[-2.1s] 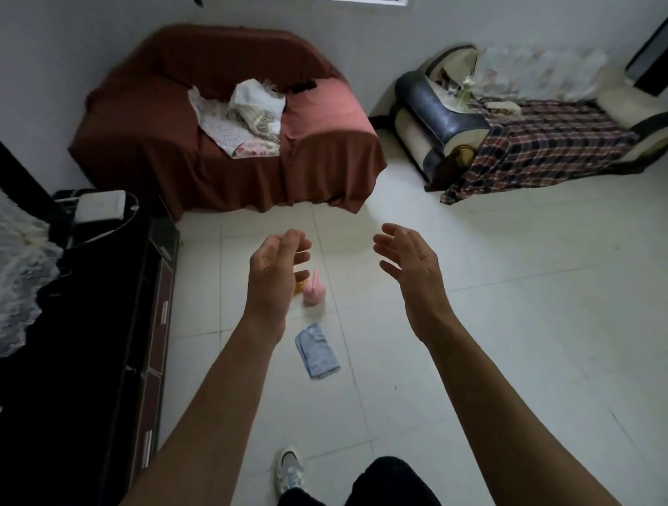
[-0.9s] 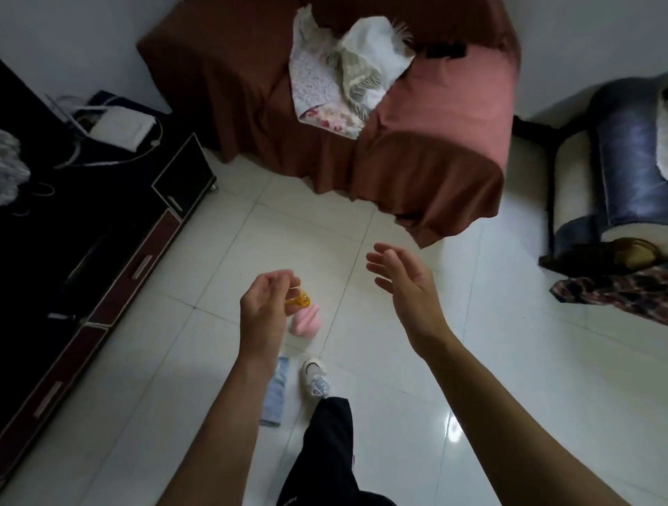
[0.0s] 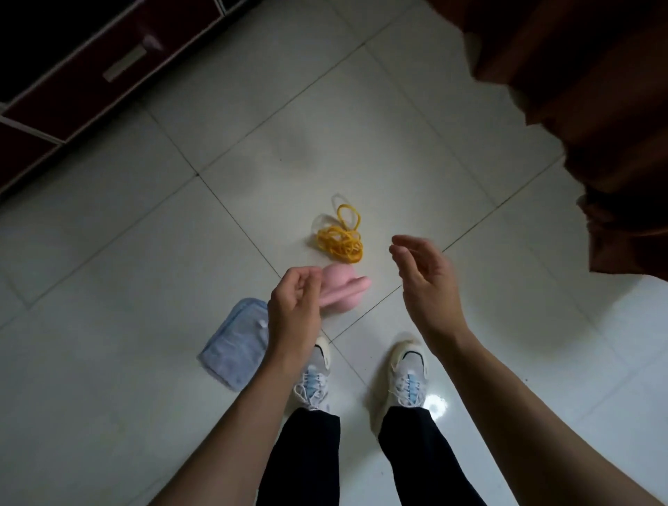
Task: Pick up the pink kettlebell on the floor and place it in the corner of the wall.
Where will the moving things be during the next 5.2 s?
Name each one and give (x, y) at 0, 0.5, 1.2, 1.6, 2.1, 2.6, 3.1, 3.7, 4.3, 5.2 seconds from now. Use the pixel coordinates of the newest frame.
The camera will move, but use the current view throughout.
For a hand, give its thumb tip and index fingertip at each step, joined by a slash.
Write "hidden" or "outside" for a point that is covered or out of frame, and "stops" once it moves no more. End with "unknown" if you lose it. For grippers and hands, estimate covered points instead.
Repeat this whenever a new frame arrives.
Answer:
pink kettlebell: (340, 288) (338, 288) (306, 240) hidden hidden hidden hidden hidden hidden outside
left hand: (319, 270)/(325, 274) (330, 310)/(328, 293) (263, 259)/(263, 228) unknown
right hand: (399, 248)/(390, 238) (351, 302)/(344, 283) (314, 242)/(306, 227) unknown

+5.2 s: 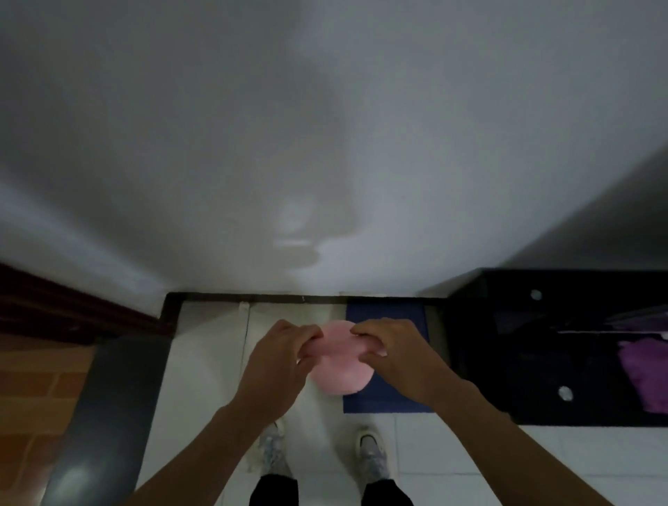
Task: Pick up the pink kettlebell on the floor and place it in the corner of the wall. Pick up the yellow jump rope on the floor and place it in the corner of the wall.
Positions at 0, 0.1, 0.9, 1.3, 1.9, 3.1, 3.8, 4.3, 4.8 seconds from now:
pink kettlebell: (339, 358) (325, 350) (311, 338) (313, 328) (316, 328) hidden hidden hidden hidden
left hand: (318, 356)/(322, 338) (307, 349)/(312, 332) (302, 337)/(306, 326) (304, 328)/(308, 320) (306, 328)/(309, 322) outside unknown
right hand: (359, 356)/(351, 329) (346, 350)/(338, 329) (322, 342)/(321, 331) (322, 332)/(322, 322) (326, 332)/(325, 322) outside unknown

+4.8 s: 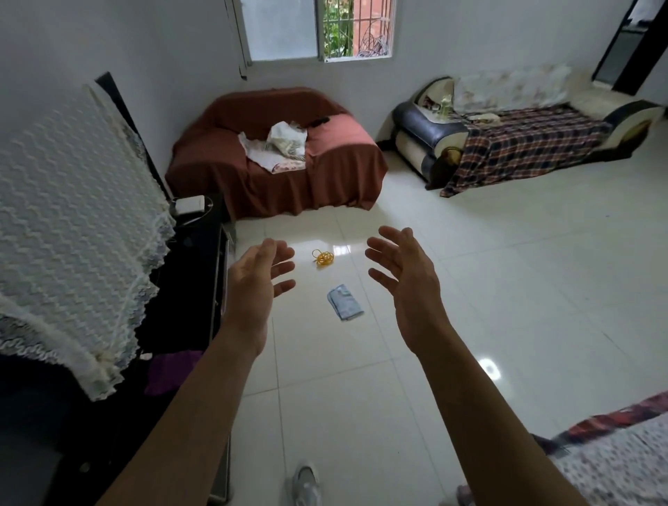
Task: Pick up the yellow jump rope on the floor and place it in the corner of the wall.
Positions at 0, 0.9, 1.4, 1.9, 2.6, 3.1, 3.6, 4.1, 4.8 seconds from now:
yellow jump rope: (324, 259) (324, 259) (324, 259) (324, 259) (324, 259) (324, 259) (325, 258) (326, 254) (324, 148)
left hand: (269, 242)/(289, 247) (283, 164)/(290, 168) (290, 116)/(296, 120) (277, 109)/(283, 112) (295, 139)/(299, 141) (311, 201)/(314, 203) (324, 254)/(322, 249) (323, 250)/(326, 245) (322, 144)/(321, 133)
right hand: (403, 232)/(377, 230) (344, 148)/(332, 151) (338, 111)/(328, 116) (316, 107)/(310, 111) (327, 133)/(323, 136) (332, 204)/(329, 206) (326, 247)/(333, 249) (324, 245)/(328, 245) (321, 138)/(329, 137)

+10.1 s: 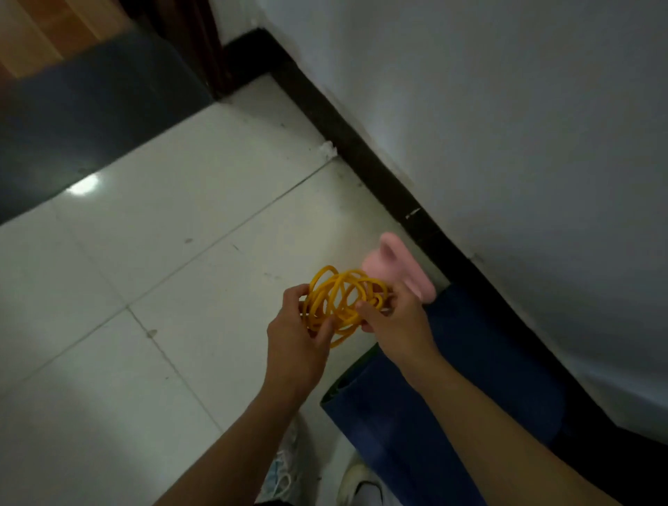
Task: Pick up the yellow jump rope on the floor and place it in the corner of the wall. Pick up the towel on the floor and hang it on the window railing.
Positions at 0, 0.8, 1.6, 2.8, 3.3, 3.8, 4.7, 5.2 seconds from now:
left hand: (335, 317)/(314, 289) (334, 301)/(316, 287) unknown

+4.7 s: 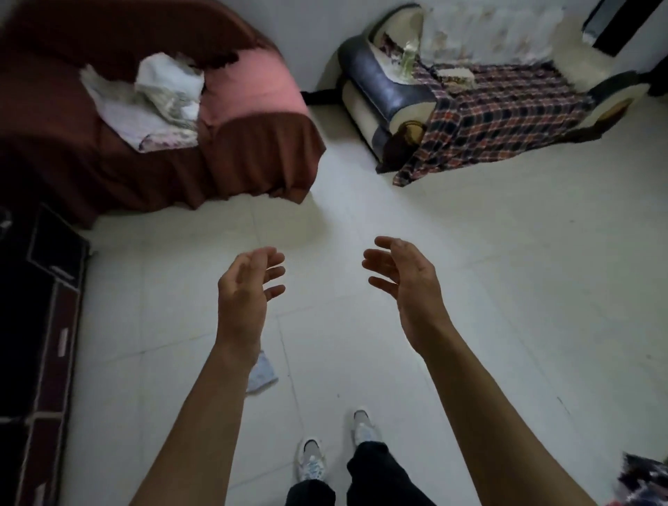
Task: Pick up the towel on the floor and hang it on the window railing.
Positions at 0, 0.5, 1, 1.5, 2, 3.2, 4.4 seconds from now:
folded light blue towel: (261, 372) (261, 372) (261, 372) (261, 372) (252, 365) (220, 295) outside
left hand: (258, 255)/(278, 255) (172, 255)/(188, 254) (178, 302)/(184, 302) (217, 350)/(219, 351) (240, 369)/(231, 371) (203, 286)/(203, 292) outside
right hand: (396, 244)/(375, 243) (258, 204)/(247, 210) (232, 250)/(226, 257) (248, 320)/(244, 325) (258, 355)/(266, 356) (227, 270)/(231, 279) outside

